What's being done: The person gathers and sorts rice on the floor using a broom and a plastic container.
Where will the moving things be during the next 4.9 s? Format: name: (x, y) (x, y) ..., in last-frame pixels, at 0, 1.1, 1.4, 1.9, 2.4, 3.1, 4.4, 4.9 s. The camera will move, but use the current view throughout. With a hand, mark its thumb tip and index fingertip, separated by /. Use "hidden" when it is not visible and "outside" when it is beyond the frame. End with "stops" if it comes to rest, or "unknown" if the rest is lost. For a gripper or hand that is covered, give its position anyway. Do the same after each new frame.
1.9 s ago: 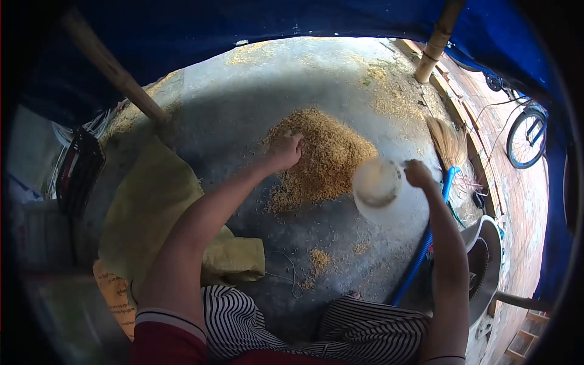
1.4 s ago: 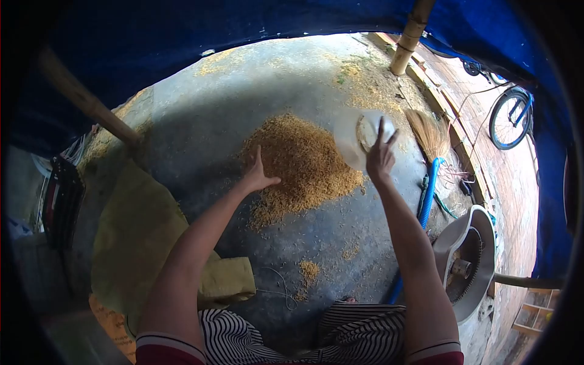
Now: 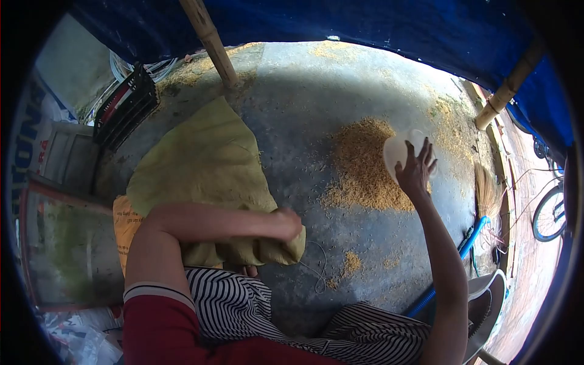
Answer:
translucent white plastic container: (406, 157) (405, 158) (405, 158) (405, 158) (405, 158) (405, 158) (422, 152) (447, 166)
olive green woven sack: (212, 187) (258, 152) (265, 155) stops
left hand: (279, 241)/(284, 230) (323, 116)/(332, 107) (305, 115)/(321, 94) (396, 261)/(413, 275) (369, 204)/(393, 205) (402, 166)/(414, 158) (377, 188)/(370, 169) (367, 185)/(367, 151)
right hand: (401, 166)/(409, 142) (274, 214)/(282, 181) (303, 215)/(309, 190) (324, 207)/(325, 190) (331, 195)/(335, 186) (358, 180)/(359, 171) (427, 158)/(440, 142) (434, 167)/(462, 162)

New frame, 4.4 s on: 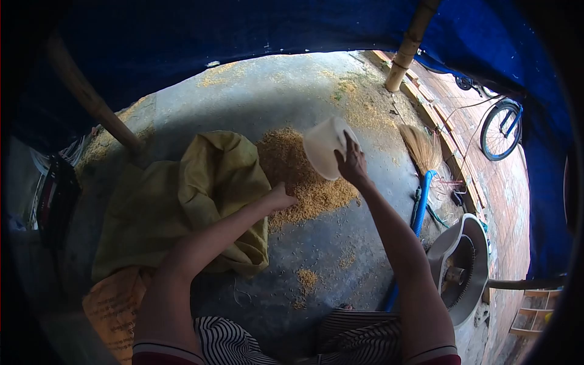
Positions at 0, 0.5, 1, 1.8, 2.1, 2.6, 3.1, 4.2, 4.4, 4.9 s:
translucent white plastic container: (329, 148) (363, 148) (371, 145) (335, 170) (333, 177) (292, 167) (220, 197) (168, 191) (180, 186) (320, 127)
olive green woven sack: (189, 205) (189, 205) (189, 205) (189, 205) (189, 205) (194, 207) (177, 212) (165, 211) (167, 204) (177, 198)
pile of golden rice grains: (301, 178) (301, 178) (301, 178) (299, 182) (297, 190) (298, 182) stops
left hand: (297, 202)/(285, 185) (287, 202)/(274, 168) (289, 189)/(269, 153) (321, 193)/(297, 158) (325, 172)/(325, 151) (207, 186)/(205, 170) (169, 189)/(173, 142) (130, 185)/(132, 155) (130, 174)/(129, 150) (259, 186)/(260, 159)
right hand: (337, 152)/(346, 130) (350, 155)/(380, 137) (358, 157)/(387, 132) (336, 172)/(355, 155) (358, 174)/(348, 176) (327, 158)/(320, 162) (224, 190)/(244, 166) (187, 218)/(163, 189) (189, 202)/(195, 157) (333, 125)/(357, 117)

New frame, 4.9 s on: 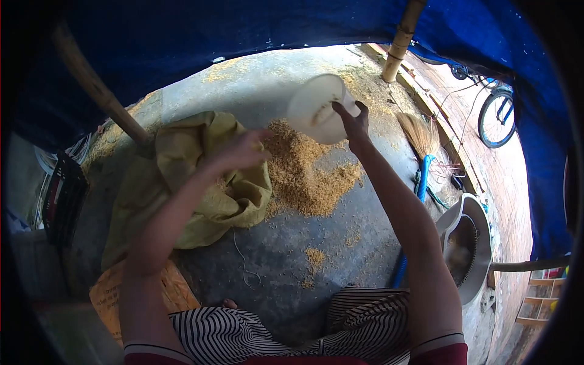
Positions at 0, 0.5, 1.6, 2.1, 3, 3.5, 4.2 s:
translucent white plastic container: (321, 109) (350, 117) (309, 153) (345, 144) (326, 157) (303, 147) (212, 158)
olive green woven sack: (190, 181) (190, 181) (190, 181) (190, 181) (190, 181) (183, 192) (169, 205)
pile of golden rice grains: (306, 172) (306, 172) (302, 182) stops
left hand: (269, 157)/(269, 136) (276, 182)/(259, 150) (286, 207)/(276, 169) (288, 213)/(279, 170) (322, 157)/(314, 135) (197, 159)/(184, 139) (173, 184)/(170, 156)
right hand: (333, 106)/(355, 100) (341, 135)/(353, 109) (313, 179)/(299, 153) (340, 160)/(338, 137) (348, 149)/(343, 155) (329, 137)/(333, 137) (213, 160)/(228, 125)

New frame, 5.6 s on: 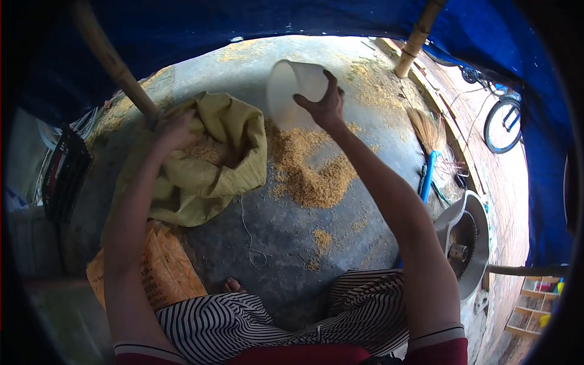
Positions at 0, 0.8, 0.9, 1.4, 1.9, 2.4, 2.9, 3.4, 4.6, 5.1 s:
translucent white plastic container: (297, 93) (379, 151) (372, 154) (349, 171) (353, 151) (331, 109) (313, 87) (297, 128) (330, 158) (339, 156)
pile of golden rice grains: (312, 169) (312, 169) (312, 169) (312, 156) (314, 165) (307, 152) (303, 148) (310, 174) (306, 174) (304, 178)
left hand: (194, 136)/(193, 112) (305, 212)/(296, 167) (311, 215)/(303, 171) (327, 199)/(312, 166) (320, 152)/(312, 138) (279, 178)/(261, 142) (280, 179)/(261, 141) (280, 180)/(258, 143) (322, 175)/(299, 152) (301, 147)/(293, 114)
right hand: (296, 100)/(328, 72) (366, 166)/(373, 136) (361, 172)/(368, 140) (338, 178)/(352, 150) (372, 139)/(374, 140) (330, 136)/(332, 102) (310, 104)/(308, 81) (305, 155)/(286, 138) (331, 161)/(343, 138) (363, 144)/(361, 148)

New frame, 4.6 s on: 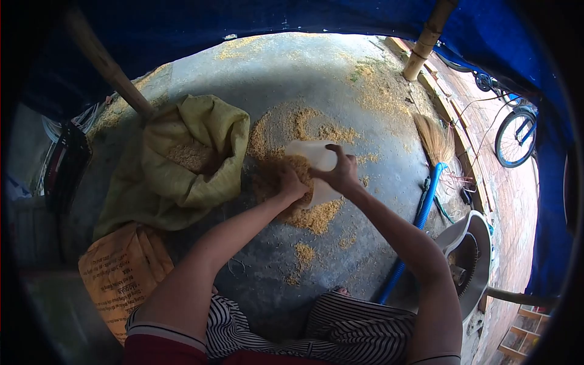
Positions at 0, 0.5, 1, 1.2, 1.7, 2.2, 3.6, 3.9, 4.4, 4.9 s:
translucent white plastic container: (313, 171) (324, 168) (251, 121) (204, 124) (154, 145) (192, 126) (303, 117) (319, 97) (262, 133) (301, 166)
olive green woven sack: (178, 164) (178, 164) (173, 170) (167, 175) (156, 183) (160, 178) (173, 168) stops
pile of golden rice grains: (294, 182) (291, 187) (291, 187) (291, 187) (291, 187) (291, 187) (291, 187) (291, 187) (289, 194) (293, 205)
left hand: (308, 186)/(286, 159) (280, 157)/(276, 120) (195, 214)/(205, 187) (186, 216)/(203, 199) (179, 217)/(197, 190) (177, 212)/(197, 184) (255, 177)/(245, 149) (242, 180)/(236, 146) (240, 181)/(228, 145) (271, 198)/(276, 169)
right hand: (312, 174)/(330, 148) (351, 157)/(352, 159) (282, 107)/(292, 110) (215, 121)/(239, 95) (175, 171)/(150, 143) (195, 139)/(211, 97) (301, 145)/(304, 112) (311, 115)/(316, 87) (260, 164)/(246, 146) (312, 202)/(296, 166)

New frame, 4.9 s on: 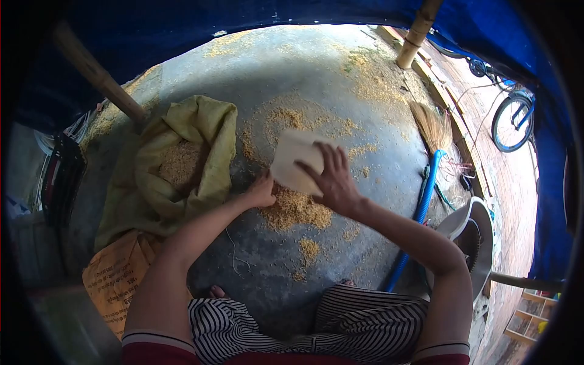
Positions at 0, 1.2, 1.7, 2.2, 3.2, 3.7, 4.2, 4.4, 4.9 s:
translucent white plastic container: (302, 162) (302, 102) (300, 157) (344, 146) (345, 164) (361, 168) (364, 167) (349, 153) (302, 160)
pile of golden rice grains: (295, 201) (297, 190) (292, 200) (313, 212) (313, 212) (298, 195) stops
left hand: (272, 194)/(275, 165) (259, 215)/(254, 175) (258, 213)/(254, 171) (271, 225)/(268, 176) (302, 173)/(302, 164) (315, 230)/(330, 225) (275, 224)/(259, 178) (278, 235)/(263, 186) (282, 208)/(265, 171)
right hand: (314, 197)/(297, 162) (307, 124)/(298, 98) (306, 185)/(287, 159) (341, 171)/(344, 136) (357, 160)/(370, 142) (378, 161)/(386, 147) (364, 164)/(379, 142) (350, 151)/(366, 129) (311, 170)/(316, 133)

